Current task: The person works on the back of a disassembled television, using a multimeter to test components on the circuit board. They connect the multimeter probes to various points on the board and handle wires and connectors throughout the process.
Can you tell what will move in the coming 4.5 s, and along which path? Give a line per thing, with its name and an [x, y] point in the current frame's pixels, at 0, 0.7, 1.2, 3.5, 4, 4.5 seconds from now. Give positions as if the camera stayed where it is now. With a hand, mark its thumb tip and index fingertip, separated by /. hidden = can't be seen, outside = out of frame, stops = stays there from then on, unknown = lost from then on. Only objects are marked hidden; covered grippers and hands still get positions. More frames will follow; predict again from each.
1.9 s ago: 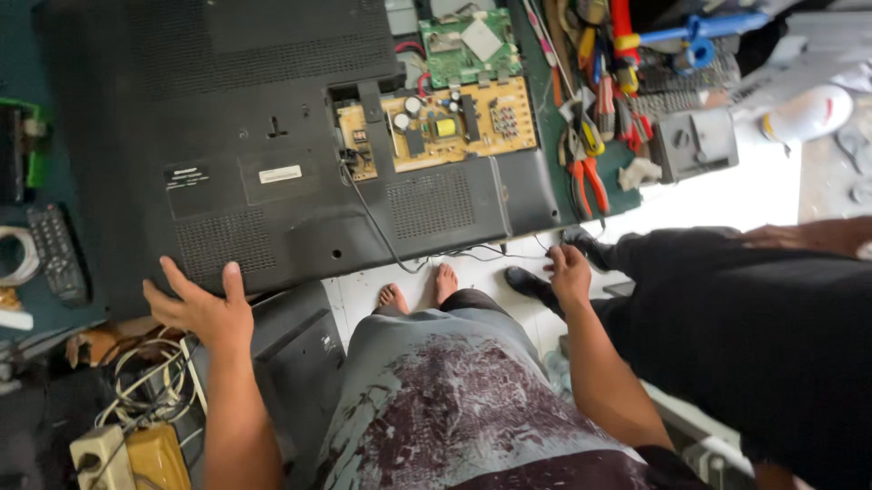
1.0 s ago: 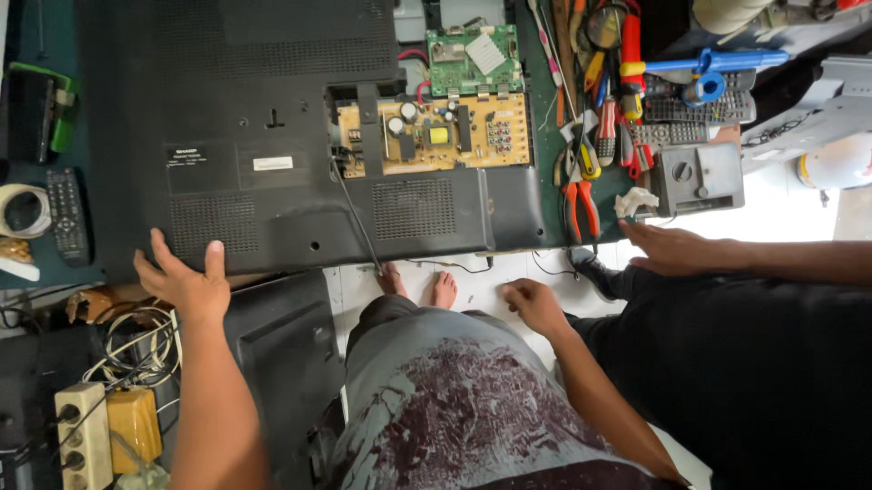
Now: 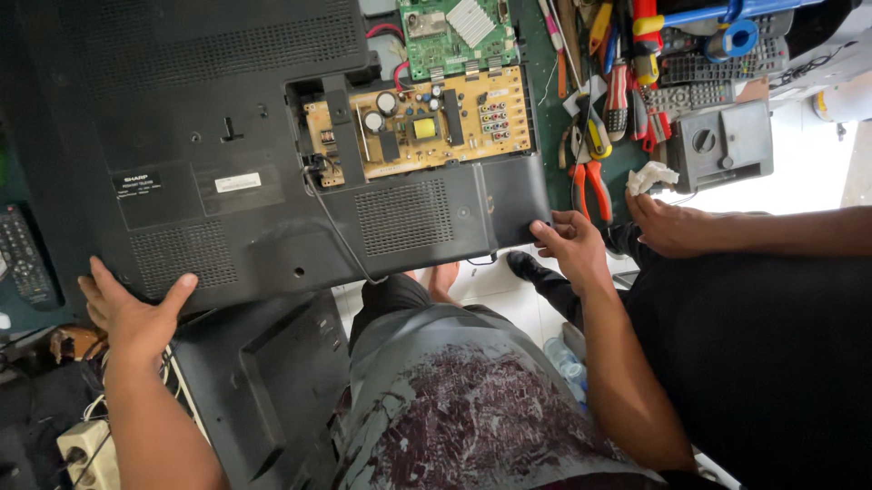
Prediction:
right hand: [536, 224]/[548, 218] [538, 222]/[548, 217] [537, 223]/[547, 217] [537, 193]/[557, 192] [522, 176]/[543, 173] [515, 166]/[530, 172]

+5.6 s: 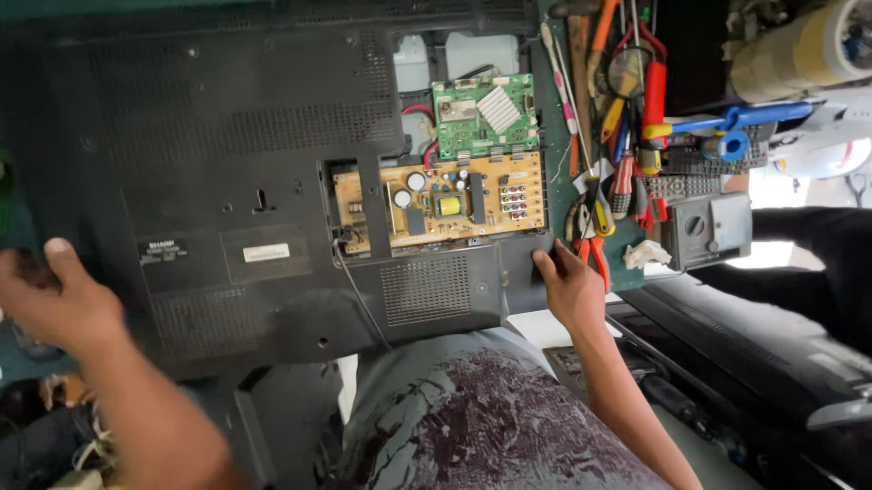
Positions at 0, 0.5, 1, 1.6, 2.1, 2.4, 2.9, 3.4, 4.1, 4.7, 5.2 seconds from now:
red and black wire harness with white connector: [429, 154] [434, 143] [429, 134] [433, 140] [437, 144] stops
left hand: [60, 247]/[15, 251] [431, 145]/[415, 139] [424, 150]/[413, 143] [420, 161]/[407, 156] [431, 162]/[415, 157] [435, 166]/[418, 159] [433, 172]/[403, 157] [432, 164]/[405, 152] stops

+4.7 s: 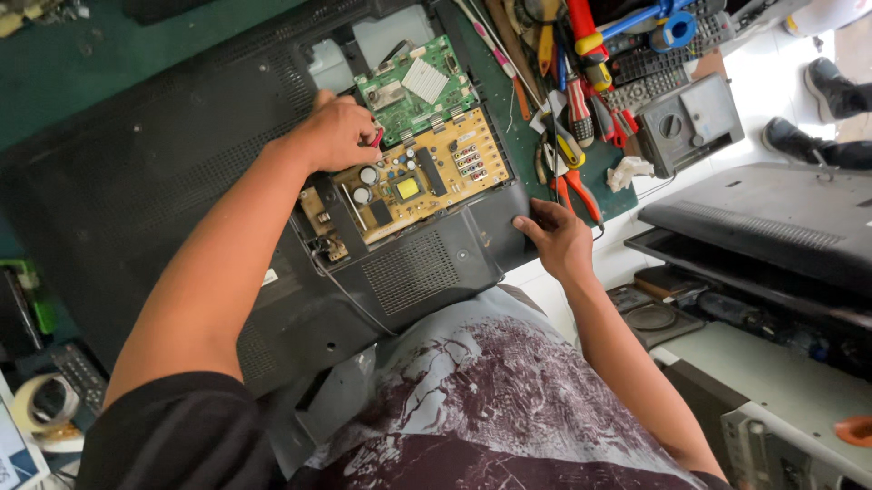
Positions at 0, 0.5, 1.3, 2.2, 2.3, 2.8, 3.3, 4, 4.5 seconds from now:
red and black wire harness with white connector: [377, 137] [379, 139] [383, 144] [355, 146] [357, 148] [355, 113] [353, 122] [372, 154] [372, 153]
left hand: [381, 155]/[352, 151] [384, 155]/[355, 150] [380, 160]/[364, 153] [342, 139]/[338, 112] [330, 134]/[332, 112] [324, 129]/[331, 118] [318, 127]/[326, 124] [325, 130]/[327, 128] [325, 127]/[329, 123]
right hand: [517, 220]/[533, 204] [517, 221]/[533, 204] [518, 222]/[535, 204] [375, 160]/[369, 149] [367, 153]/[353, 148] [375, 157]/[381, 161] [370, 154]/[373, 163] [367, 154]/[376, 155] [374, 163]/[381, 158]

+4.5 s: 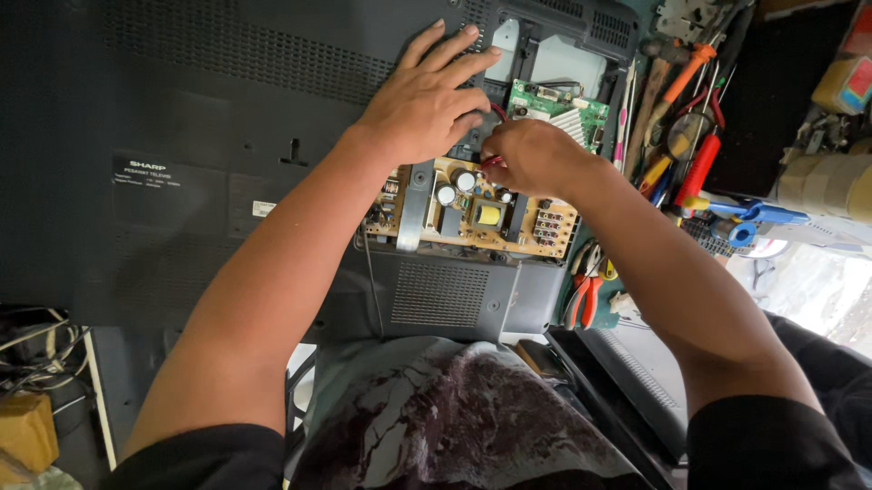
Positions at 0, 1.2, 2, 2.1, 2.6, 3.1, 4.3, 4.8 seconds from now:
gray analog multimeter: [699, 292] [699, 292] [699, 292] [699, 292] [699, 292] [684, 293] [572, 365] [326, 83]
red and black wire harness with white connector: [490, 161] [490, 114] [482, 155] [472, 152] [425, 154] [424, 150] [471, 175] [471, 175]
left hand: [484, 112]/[484, 108] [477, 105]/[481, 103] [491, 181]/[490, 159] [465, 173]/[464, 153] [410, 176]/[398, 168] [405, 165]/[408, 148] [560, 412]/[557, 321] [297, 69]/[284, 46]
right hand: [487, 172]/[492, 169] [476, 166]/[498, 173] [485, 174]/[499, 145] [489, 177]/[508, 138] [622, 324]/[619, 315] [658, 311]/[645, 306] [577, 401]/[569, 390] [527, 411]/[519, 410]

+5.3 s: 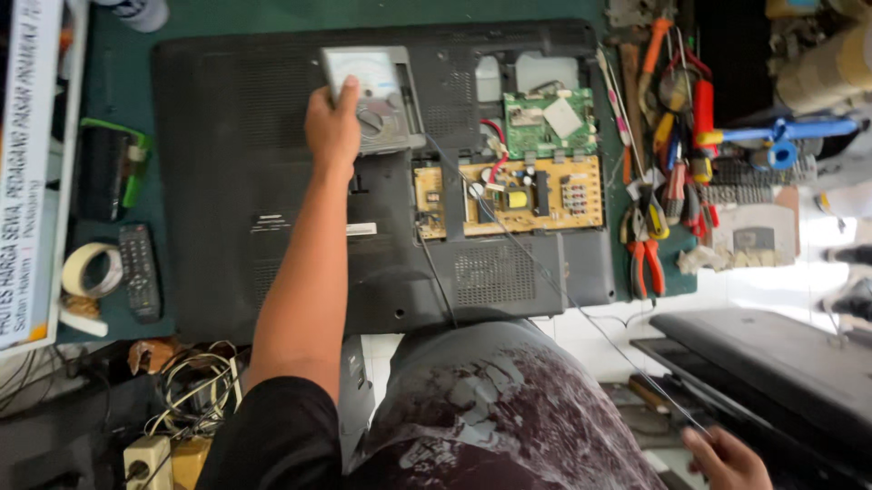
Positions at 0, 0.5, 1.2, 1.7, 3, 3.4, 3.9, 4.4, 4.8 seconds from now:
red and black wire harness with white connector: [495, 169] [495, 169] [495, 169] [495, 169] [459, 127] [450, 151] [457, 148] [485, 157] [493, 168]
red multimeter probe: hidden hidden hidden [783, 387] [505, 130] [493, 153] [544, 131] [509, 180] [525, 179]
black multimeter probe: [695, 426] hidden hidden [394, 418] [404, 147] [414, 173] [419, 172] [466, 173] [487, 200]
left hand: [350, 80]/[347, 93] [476, 252]/[470, 243] [386, 411]/[377, 401] [408, 437]/[385, 368] [420, 145]/[416, 133] [441, 160]/[437, 152] [444, 163]/[442, 154] [467, 188]/[487, 174] [476, 200]/[497, 186]
right hand: [686, 431]/[704, 466] [766, 387]/[741, 360] [726, 353]/[703, 332] [767, 378]/[716, 327] [457, 146]/[493, 142] [445, 179]/[473, 172] [534, 163]/[533, 165] [499, 192]/[503, 163] [486, 204]/[515, 174]

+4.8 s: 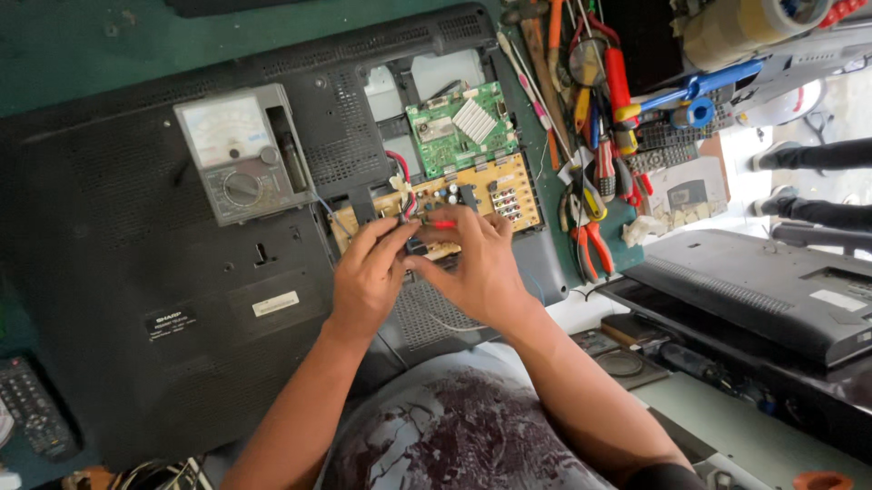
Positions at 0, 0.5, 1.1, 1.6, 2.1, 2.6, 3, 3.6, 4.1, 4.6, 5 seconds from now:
red and black wire harness with white connector: [409, 208] [382, 207] [383, 217] [385, 216] [379, 207] [381, 201] [387, 197] [388, 194] stops
red multimeter probe: [443, 225] [463, 219] [496, 276] [434, 225] [436, 214] [437, 203] [439, 193] [445, 191] [450, 189] [426, 199] [444, 191]
black multimeter probe: [410, 245] [462, 245] [507, 296] [444, 248] [409, 225] [411, 216] [414, 213] [426, 215] [464, 213] [435, 213] [422, 210]
left hand: [399, 245]/[417, 228] [380, 228]/[356, 190] [388, 234]/[377, 212] [382, 233]/[367, 206] [375, 228]/[362, 199] [385, 226]/[371, 197] [392, 226]/[381, 204] [394, 222]/[391, 200] [415, 215]/[402, 196] [388, 210]/[392, 193] [390, 214]/[396, 204]
right hand: [407, 261]/[431, 222] [464, 260]/[457, 215] [485, 309]/[481, 273] [422, 251]/[424, 220] [397, 223]/[392, 204] [399, 216]/[392, 200] [405, 211]/[398, 197] [398, 216]/[403, 198] [434, 205]/[443, 181] [418, 212]/[418, 190] [411, 212]/[414, 193]

